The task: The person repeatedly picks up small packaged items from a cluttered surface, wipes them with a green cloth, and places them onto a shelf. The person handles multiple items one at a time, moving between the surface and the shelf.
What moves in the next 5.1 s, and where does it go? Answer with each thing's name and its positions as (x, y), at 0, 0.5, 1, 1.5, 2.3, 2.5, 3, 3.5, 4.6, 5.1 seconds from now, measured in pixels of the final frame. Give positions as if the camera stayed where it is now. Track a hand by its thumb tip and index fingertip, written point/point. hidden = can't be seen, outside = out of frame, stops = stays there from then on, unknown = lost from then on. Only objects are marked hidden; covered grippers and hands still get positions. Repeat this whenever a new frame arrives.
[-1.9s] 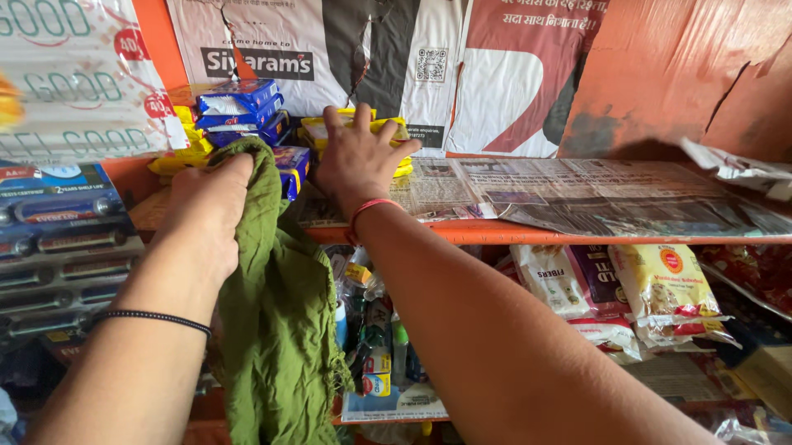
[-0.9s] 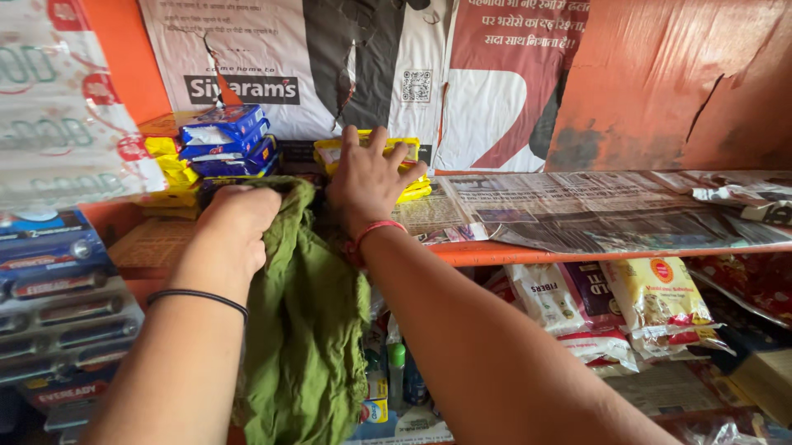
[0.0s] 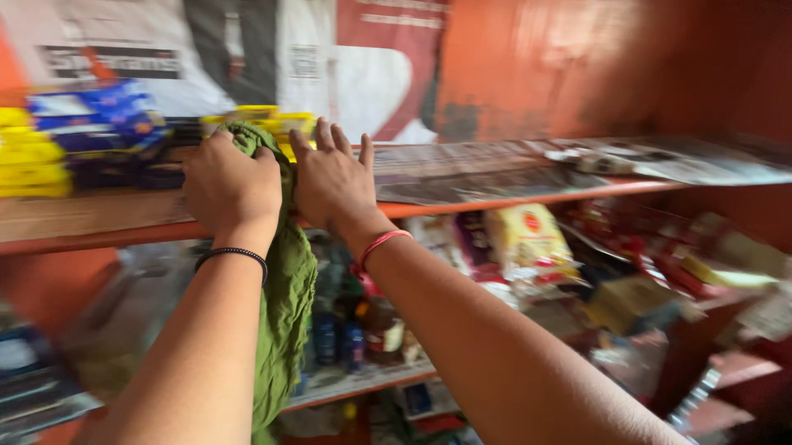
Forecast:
green cloth: (282, 278) (457, 335) outside outside outside outside outside outside outside outside
left hand: (259, 152)/(242, 153) (468, 196)/(452, 199) (772, 367)/(734, 357) outside outside outside outside outside outside outside
right hand: (303, 171)/(295, 123) (492, 246)/(500, 185) (772, 420)/outside outside outside outside outside outside outside outside

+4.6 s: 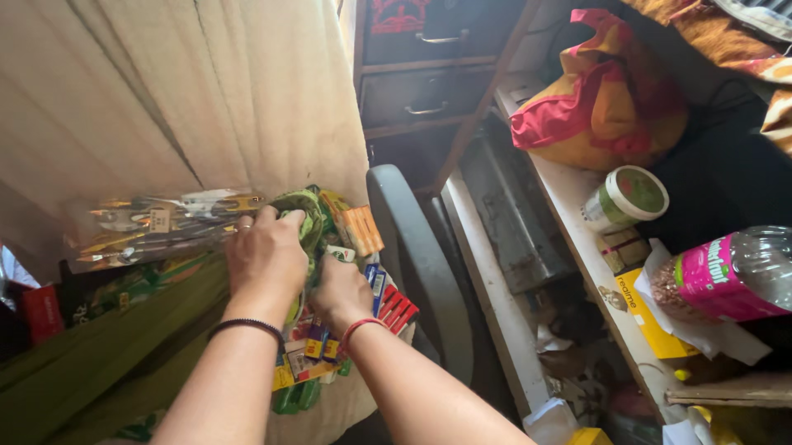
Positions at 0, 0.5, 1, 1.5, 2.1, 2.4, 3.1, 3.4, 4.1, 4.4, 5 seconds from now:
green cloth: (167, 328) (164, 324) (161, 319) (170, 323) (83, 319) (148, 371) outside outside outside outside outside
blue 555 soap packet: (334, 342) (334, 342) (333, 294) (331, 248) (240, 258) (69, 438) hidden hidden hidden hidden hidden
left hand: (289, 234)/(301, 213) (285, 240)/(299, 216) (289, 245)/(299, 219) (289, 252)/(298, 217) (201, 205)/(161, 141) (252, 263)/(256, 206) (20, 250)/(12, 189) (111, 360)/(82, 272) outside outside outside
right hand: (315, 288)/(324, 274) (308, 302)/(328, 265) (299, 297)/(327, 252) (318, 265)/(349, 242) (344, 159)/(327, 147) (232, 213)/(161, 198) (115, 297)/outside (65, 249)/outside outside outside outside

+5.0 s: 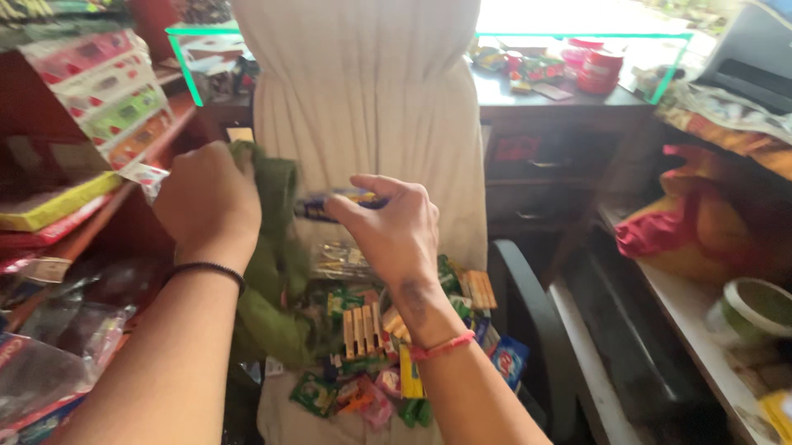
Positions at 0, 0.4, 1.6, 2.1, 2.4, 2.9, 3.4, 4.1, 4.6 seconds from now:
green cloth: (272, 260) (220, 310) hidden hidden hidden hidden hidden hidden hidden
blue 555 soap packet: (337, 205) (308, 199) hidden hidden hidden hidden hidden hidden hidden
left hand: (247, 154)/(223, 174) (169, 176)/(145, 201) unknown
right hand: (330, 202)/(360, 179) (295, 205)/(329, 185) unknown

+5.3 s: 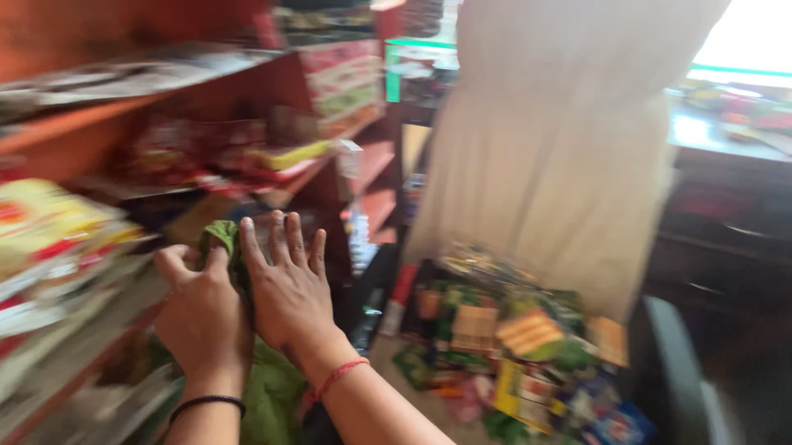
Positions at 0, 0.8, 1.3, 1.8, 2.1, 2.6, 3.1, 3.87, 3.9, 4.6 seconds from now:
green cloth: (262, 352) (547, 342) (559, 340) (538, 329) (534, 330) (507, 304) (494, 275) (471, 279) (478, 281) (495, 235)
blue 555 soap packet: hidden hidden hidden (613, 354) (591, 276) (524, 255) (499, 274) (481, 243) (489, 237) (510, 171)
left hand: (225, 268)/(224, 253) (568, 284)/(571, 275) (551, 292)/(555, 283) (526, 287)/(530, 272) (521, 285)/(524, 270) (494, 260)/(488, 250) (513, 209)/(495, 193) (488, 191)/(483, 180) (493, 193)/(489, 177) (512, 174)/(526, 134)
right hand: (261, 281)/(249, 216) (569, 309)/(603, 277) (539, 361)/(566, 344) (583, 356)/(598, 332) (581, 293)/(585, 267) (531, 252)/(538, 231) (515, 227)/(479, 217) (503, 209)/(481, 190) (508, 211)/(484, 189) (531, 169)/(485, 163)

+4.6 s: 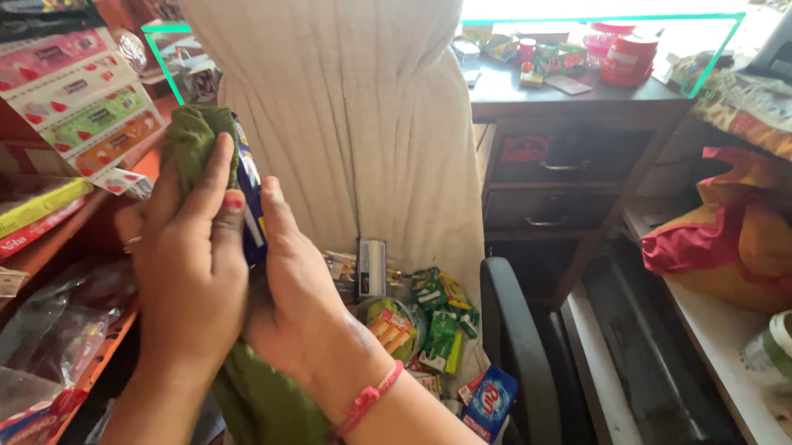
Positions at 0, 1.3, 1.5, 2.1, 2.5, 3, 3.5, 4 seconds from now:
green cloth: (235, 303) (264, 227) (307, 190) (333, 170) (315, 206) (283, 303) (166, 413) outside
blue 555 soap packet: (250, 198) (336, 197) hidden hidden hidden (301, 173) (62, 223) outside
left hand: (237, 207)/(231, 148) (308, 95)/(264, 70) (415, 195)/(376, 132) (406, 169)/(384, 104) (362, 109)/(325, 51) (264, 85)/(265, 103) (51, 233)/(35, 264) outside
right hand: (275, 187)/(210, 196) (366, 202)/(292, 190) (392, 204)/(330, 162) (368, 177)/(294, 163) (365, 174)/(280, 178) (320, 169)/(255, 189) (69, 252)/(102, 212) outside

